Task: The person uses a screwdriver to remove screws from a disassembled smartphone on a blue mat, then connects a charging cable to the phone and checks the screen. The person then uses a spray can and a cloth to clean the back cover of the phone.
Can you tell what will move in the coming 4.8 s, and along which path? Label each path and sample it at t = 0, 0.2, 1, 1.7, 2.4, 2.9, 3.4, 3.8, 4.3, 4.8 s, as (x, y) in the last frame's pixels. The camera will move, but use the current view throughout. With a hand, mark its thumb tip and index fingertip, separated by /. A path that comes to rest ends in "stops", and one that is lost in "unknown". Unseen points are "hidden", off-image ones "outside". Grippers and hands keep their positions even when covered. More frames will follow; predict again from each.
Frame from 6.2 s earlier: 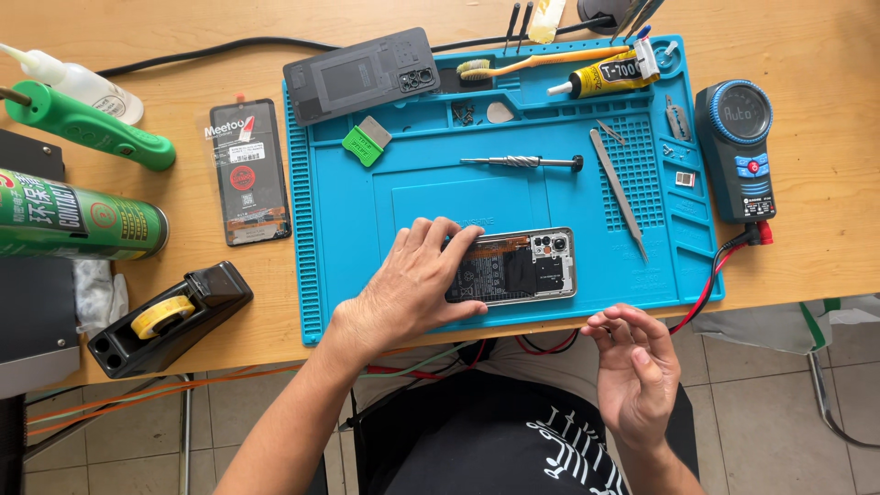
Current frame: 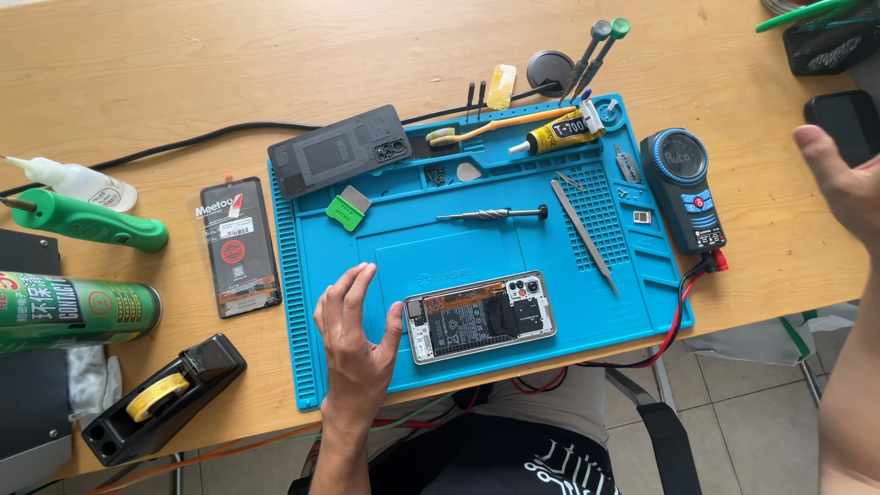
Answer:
desk drawer: hidden hidden hidden (760, 345) (796, 359) (789, 354) stops
left hand: (398, 305)/(373, 269) (398, 305)/(372, 269) (405, 311)/(381, 274) (414, 314)/(392, 274) (416, 309)/(398, 272) (405, 306)/(399, 272) (416, 308)/(410, 278) (419, 313)/(413, 280) stops

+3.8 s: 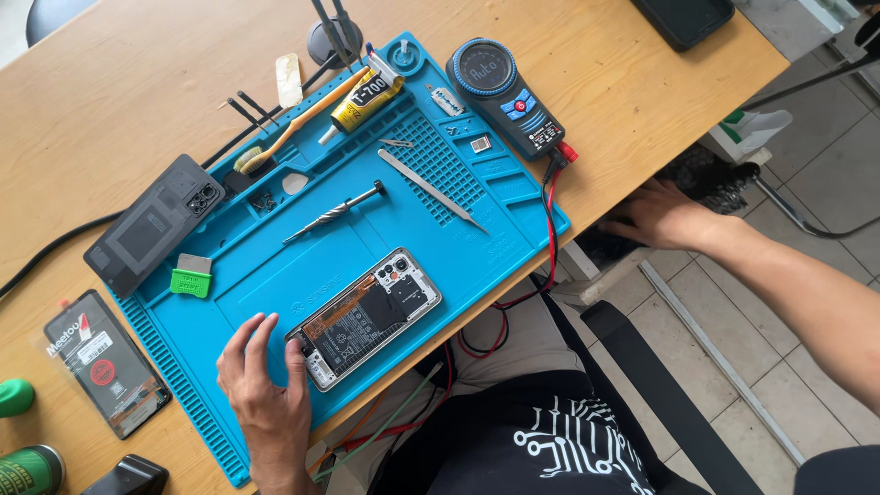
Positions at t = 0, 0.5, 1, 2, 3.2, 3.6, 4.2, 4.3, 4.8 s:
silver precision screwdriver: (334, 213) (334, 213) (334, 213) (334, 213) (334, 213) (334, 213) (334, 213) (337, 211) (516, 165)
blue glue tube: hidden hidden hidden (681, 175) (259, 391) (341, 414) (197, 346) (199, 341) (289, 141)
left hand: (295, 344)/(272, 317) (293, 339)/(269, 311) (300, 339)/(274, 311) (282, 347)/(264, 326) (265, 437)/(253, 397) (338, 449)/(318, 417) (181, 367)/(169, 353) (207, 363)/(176, 346) (294, 179)/(263, 147)
right hand: (608, 231)/(601, 210) (586, 141)/(546, 135) (568, 218)/(553, 193) (689, 169)/(682, 164) (697, 173)/(708, 154) (643, 257)/(619, 207) (358, 214)/(340, 197) (351, 210)/(335, 198) (505, 175)/(501, 160)

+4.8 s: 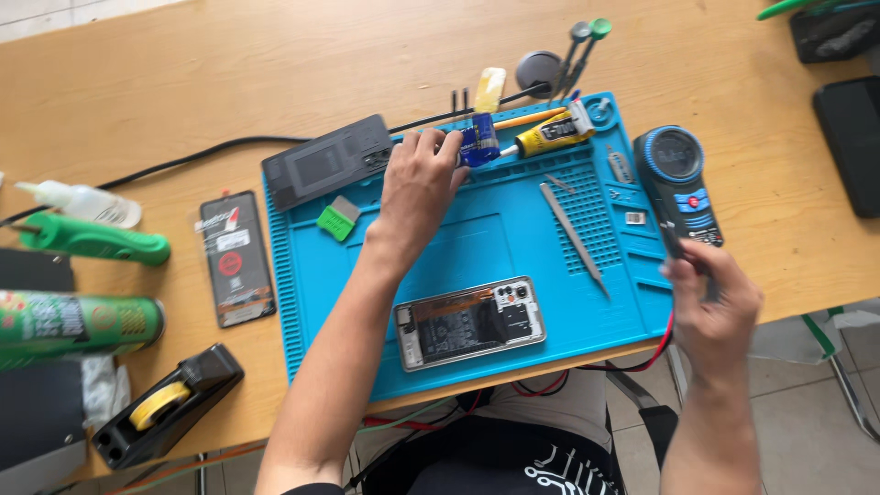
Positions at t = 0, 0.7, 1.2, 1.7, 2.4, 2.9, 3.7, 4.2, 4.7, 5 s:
silver precision screwdriver: (682, 254) (670, 231) (649, 227) (582, 260) (581, 250) (587, 246) (532, 308) (548, 308) (577, 294) (590, 286)
left hand: (462, 175)/(458, 140) (479, 221)/(479, 194) (452, 222)/(453, 202) (529, 249)/(539, 224) (403, 263)/(403, 256) (379, 267)/(380, 258) (437, 312)/(444, 306) (464, 309)/(467, 298) (488, 303)/(491, 296) (466, 310)/(447, 268)
right hand: (671, 260)/(671, 245) (678, 242)/(680, 230) (662, 241)/(661, 228) (597, 270)/(586, 252) (594, 265)/(589, 247) (599, 263)/(596, 243) (555, 313)/(554, 308) (568, 312)/(566, 306) (592, 297)/(600, 288) (589, 286)/(584, 280)

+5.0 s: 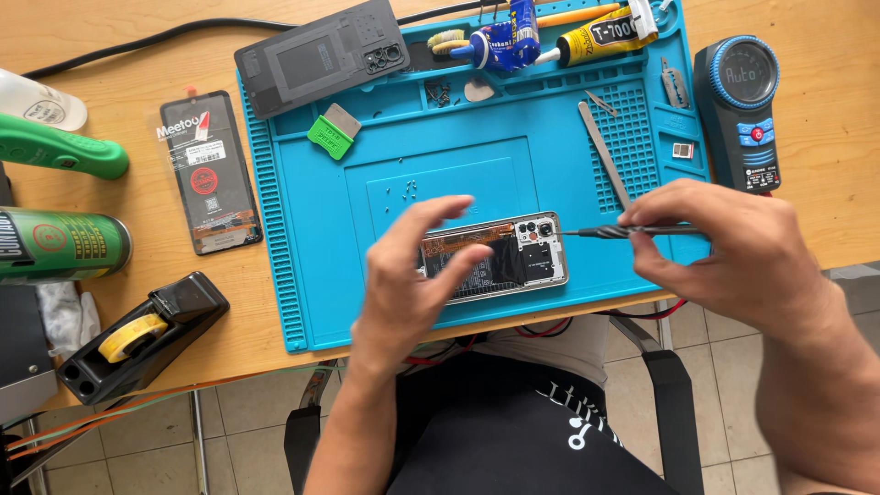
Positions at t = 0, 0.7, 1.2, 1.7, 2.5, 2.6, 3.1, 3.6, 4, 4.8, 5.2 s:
silver precision screwdriver: (633, 231) (582, 245) (573, 237) (567, 236) (563, 235) (573, 236) (576, 274) (594, 245) (548, 243) (533, 239) (538, 239)
left hand: (489, 254)/(468, 202) (379, 229)/(369, 210) (382, 215)/(381, 212) (369, 220)/(361, 228) (366, 233)/(367, 232) (394, 254)/(398, 253) (470, 282)/(474, 278) (521, 273)/(515, 249) (535, 290)/(522, 246) (378, 213)/(375, 185) (386, 217)/(379, 185)
right hand: (634, 231)/(632, 224) (596, 256)/(572, 242) (572, 259)/(599, 229) (570, 252)/(593, 223) (573, 247)/(589, 231) (586, 256)/(586, 235) (595, 278)/(590, 260) (599, 257)/(617, 248) (556, 248)/(587, 243) (565, 247)/(561, 238) (537, 259)/(559, 234)

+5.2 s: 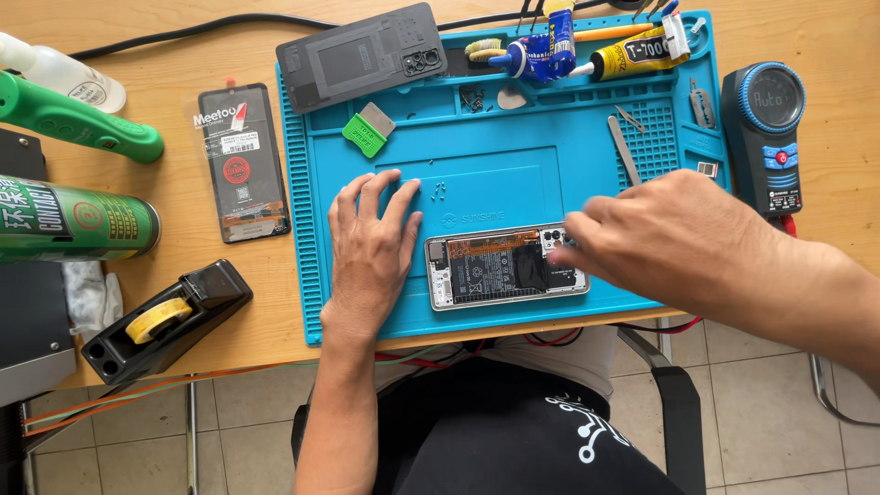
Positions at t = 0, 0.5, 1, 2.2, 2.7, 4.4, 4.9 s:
silver precision screwdriver: (568, 245) (569, 244) (570, 247) (552, 155) stops
white cleaning cloth: (91, 294) (91, 294) (91, 294) (91, 294) (66, 268) (495, 327) (548, 306)
left hand: (417, 215)/(413, 183) (419, 217)/(412, 186) (433, 225)/(421, 190) (353, 231)/(341, 202) (71, 275)/(93, 286) (398, 351)/(374, 331) outside
right hand: (567, 264)/(592, 241) (567, 264)/(590, 234) (571, 263)/(592, 237) (596, 152)/(597, 140) (607, 155)/(604, 144) (499, 343)/(476, 329) (548, 312)/(549, 296)

